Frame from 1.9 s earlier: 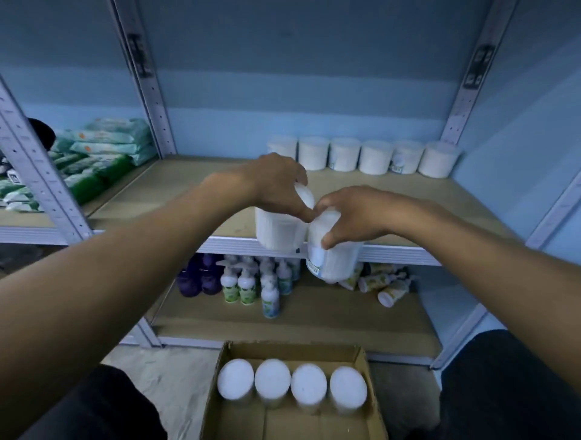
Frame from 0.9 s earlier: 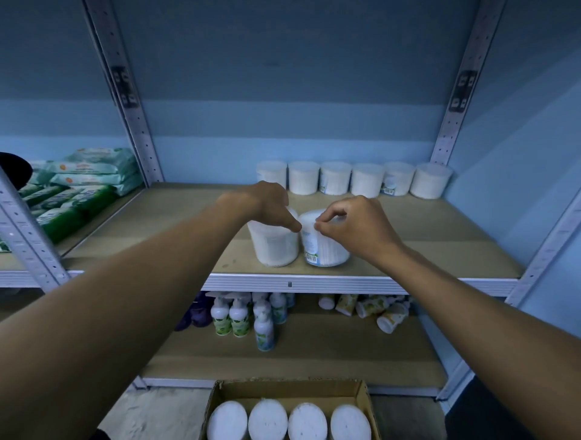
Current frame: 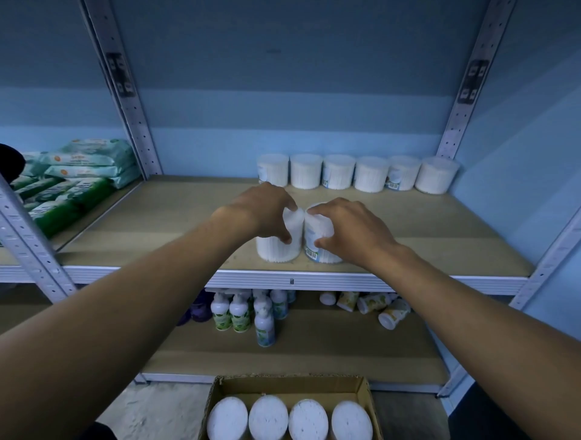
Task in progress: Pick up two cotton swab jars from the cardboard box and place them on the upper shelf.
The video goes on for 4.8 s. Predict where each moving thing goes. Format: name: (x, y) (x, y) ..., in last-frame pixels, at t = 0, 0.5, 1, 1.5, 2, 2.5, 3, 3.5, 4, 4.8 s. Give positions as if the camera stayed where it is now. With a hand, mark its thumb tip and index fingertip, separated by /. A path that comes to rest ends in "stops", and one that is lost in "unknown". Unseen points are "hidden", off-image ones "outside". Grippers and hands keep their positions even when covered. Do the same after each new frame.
white cotton swab jar: (280, 238) (326, 233) (384, 225) (399, 216) (410, 209) (417, 200) (420, 197) (420, 193) (422, 191) (414, 190)
white cotton swab jar: (322, 236) (365, 236) (422, 232) (433, 223) (441, 213) (445, 202) (445, 196) (444, 193) (443, 192) (456, 193)
left hand: (292, 240)/(296, 204) (343, 237)/(338, 205) (398, 231)/(392, 204) (404, 220)/(404, 199) (418, 207)/(416, 189) (429, 197)/(424, 177) (430, 192)/(423, 172) (429, 189)/(421, 170) (431, 185)/(425, 168) (395, 209)/(388, 181)
right hand: (317, 239)/(310, 205) (373, 235)/(360, 213) (437, 234)/(420, 218) (445, 220)/(436, 204) (454, 212)/(447, 192) (454, 201)/(448, 185) (452, 194)/(448, 178) (449, 192)/(447, 178) (448, 191)/(447, 173) (419, 206)/(426, 177)

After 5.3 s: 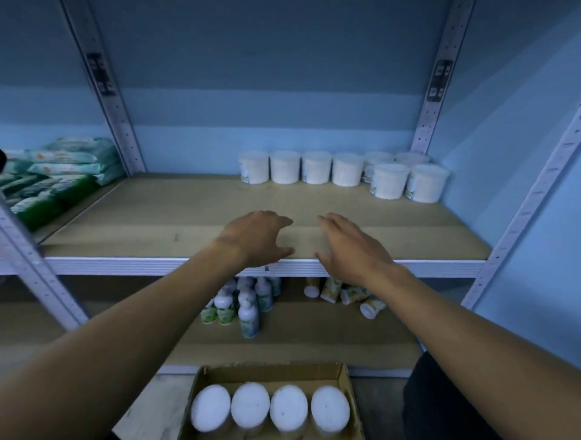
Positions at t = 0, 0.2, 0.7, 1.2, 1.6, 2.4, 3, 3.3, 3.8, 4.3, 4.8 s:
white cotton swab jar: (289, 408) (289, 408) (289, 408) (289, 408) (289, 408) (289, 408) (301, 398) (294, 378) (276, 343) (282, 271) (303, 226)
white cotton swab jar: (330, 410) (330, 410) (330, 410) (330, 410) (330, 410) (330, 410) (326, 405) (320, 388) (318, 344) (336, 271) (356, 231)
left hand: (294, 247)/(293, 215) (281, 287)/(282, 254) (283, 329)/(288, 280) (286, 382)/(289, 335) (293, 417)/(291, 364) (301, 433)/(301, 378) (299, 419)/(301, 372) (292, 395)/(297, 347) (288, 357)/(282, 323) (306, 267)/(300, 222) (331, 219)/(320, 182)
right hand: (317, 249)/(320, 212) (308, 285)/(305, 244) (323, 339)/(317, 289) (319, 387)/(311, 334) (318, 418)/(314, 361) (328, 426)/(316, 378) (325, 418)/(317, 377) (321, 402)/(313, 356) (309, 366)/(306, 313) (326, 284)/(321, 228) (343, 238)/(339, 191)

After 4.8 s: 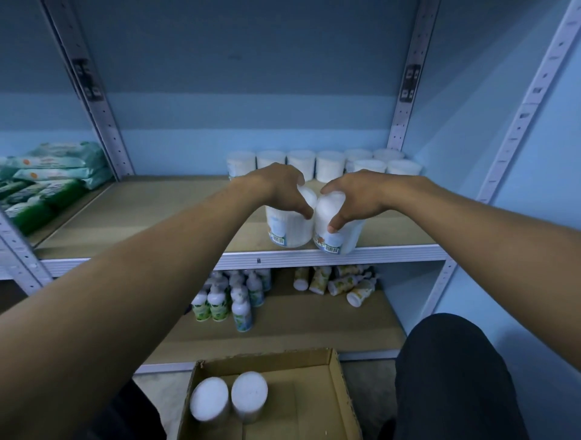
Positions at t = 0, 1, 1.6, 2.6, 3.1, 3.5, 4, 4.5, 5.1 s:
white cotton swab jar: (290, 220) (299, 218) (302, 218) (304, 202) (305, 196) (305, 191) (305, 187) (306, 183) (306, 179)
white cotton swab jar: (338, 224) (342, 221) (341, 220) (338, 201) (338, 195) (337, 190) (335, 186) (334, 182) (333, 179)
left hand: (314, 213)/(304, 180) (319, 216)/(312, 182) (308, 221)/(311, 190) (312, 205)/(311, 178) (313, 196)/(311, 173) (313, 191)/(311, 170) (314, 187)/(311, 166) (313, 183)/(311, 163) (312, 181)/(309, 160)
right hand: (326, 229)/(321, 188) (333, 229)/(330, 189) (343, 226)/(332, 197) (337, 206)/(331, 182) (335, 199)/(331, 178) (334, 195)/(328, 175) (331, 190)/(329, 172) (331, 186)/(328, 169) (332, 186)/(327, 161)

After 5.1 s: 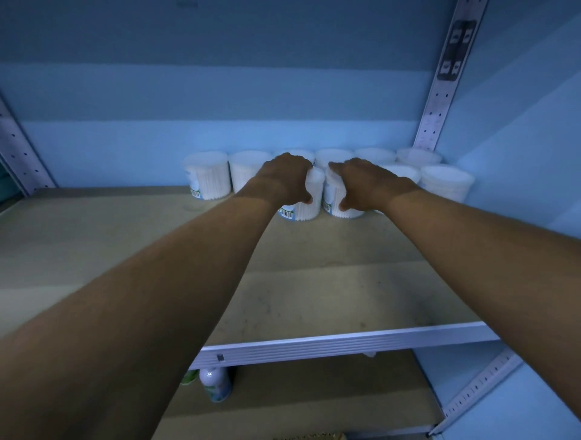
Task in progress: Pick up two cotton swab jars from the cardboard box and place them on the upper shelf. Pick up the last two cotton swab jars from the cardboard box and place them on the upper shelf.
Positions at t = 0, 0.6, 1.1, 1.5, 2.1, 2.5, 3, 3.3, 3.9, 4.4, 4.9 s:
left hand: (311, 198)/(306, 166) (297, 235)/(287, 187) (273, 307)/(258, 248) (236, 413)/(221, 325) outside/(192, 409) outside/(185, 434) outside outside outside outside outside
right hand: (341, 206)/(333, 167) (339, 236)/(342, 184) (297, 312)/(298, 247) (258, 416)/(261, 327) outside/(244, 409) outside/(236, 422) outside outside outside outside outside

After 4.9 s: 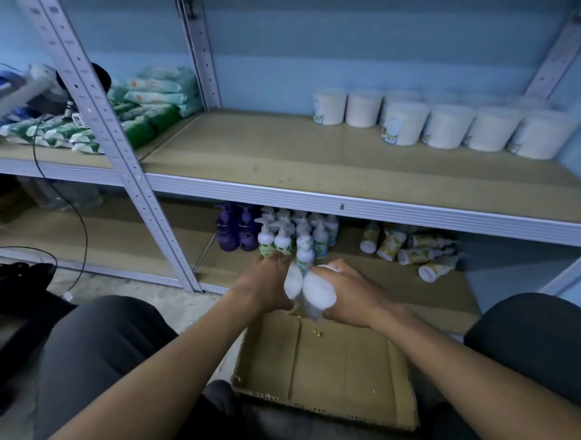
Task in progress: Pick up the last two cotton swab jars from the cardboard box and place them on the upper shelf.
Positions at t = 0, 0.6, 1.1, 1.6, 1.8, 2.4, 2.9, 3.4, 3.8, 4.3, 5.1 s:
white cotton swab jar: (290, 286) (307, 194) (333, 152) (332, 158) (331, 160) (330, 162) (328, 152) (326, 138) (326, 130) (328, 124) (329, 121)
white cotton swab jar: (318, 294) (352, 208) (380, 167) (377, 171) (376, 170) (373, 168) (367, 156) (363, 142) (361, 133) (361, 127) (361, 123)
left hand: (294, 301)/(291, 257) (314, 211)/(306, 162) (350, 158)/(337, 125) (350, 161)/(341, 131) (349, 161)/(341, 131) (335, 163)/(344, 133) (331, 152)/(342, 126) (335, 138)/(340, 115) (337, 126)/(340, 106) (337, 119)/(340, 101) (338, 114)/(341, 96)
right hand: (321, 313)/(308, 274) (358, 220)/(340, 174) (377, 170)/(378, 119) (369, 166)/(380, 143) (365, 165)/(380, 139) (393, 164)/(378, 150) (383, 149)/(369, 139) (366, 142)/(366, 125) (365, 131)/(363, 117) (365, 124)/(363, 111) (367, 118)/(364, 108)

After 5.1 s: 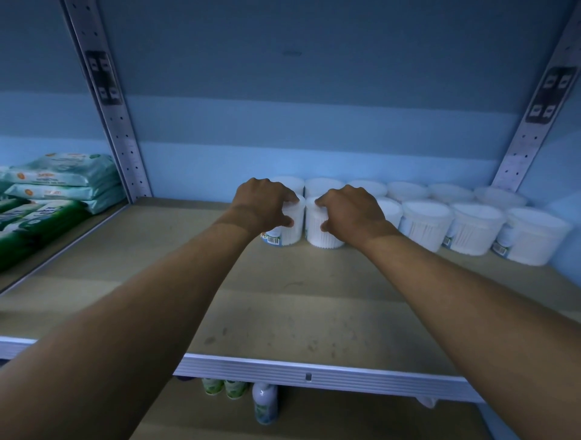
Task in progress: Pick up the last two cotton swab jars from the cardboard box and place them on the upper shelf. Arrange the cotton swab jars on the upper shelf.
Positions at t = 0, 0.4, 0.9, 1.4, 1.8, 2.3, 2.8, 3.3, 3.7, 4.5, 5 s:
white cotton swab jar: (474, 229) (474, 229) (474, 229) (474, 229) (474, 229) (474, 229) (479, 230) (477, 232) (485, 246) (509, 277) (516, 290)
white cotton swab jar: (531, 236) (531, 236) (531, 236) (531, 236) (531, 236) (531, 236) (522, 236) (529, 242) (546, 257) outside outside
left hand: (294, 216)/(296, 192) (296, 217)/(299, 191) (349, 240)/(349, 208) (437, 293)/(436, 246) (490, 283)/(487, 241) (508, 253)/(500, 219) (494, 240)/(490, 207) (487, 237)/(494, 206) (502, 249)/(510, 215) (535, 289)/(536, 246) (547, 310)/(548, 244)
right hand: (331, 220)/(325, 207) (333, 224)/(325, 196) (403, 260)/(396, 216) (513, 308)/(502, 254) (551, 300)/(538, 251) (539, 252)/(539, 212) (521, 243)/(517, 213) (537, 244)/(522, 212) (552, 262)/(532, 223) outside/(579, 258) outside/(580, 245)

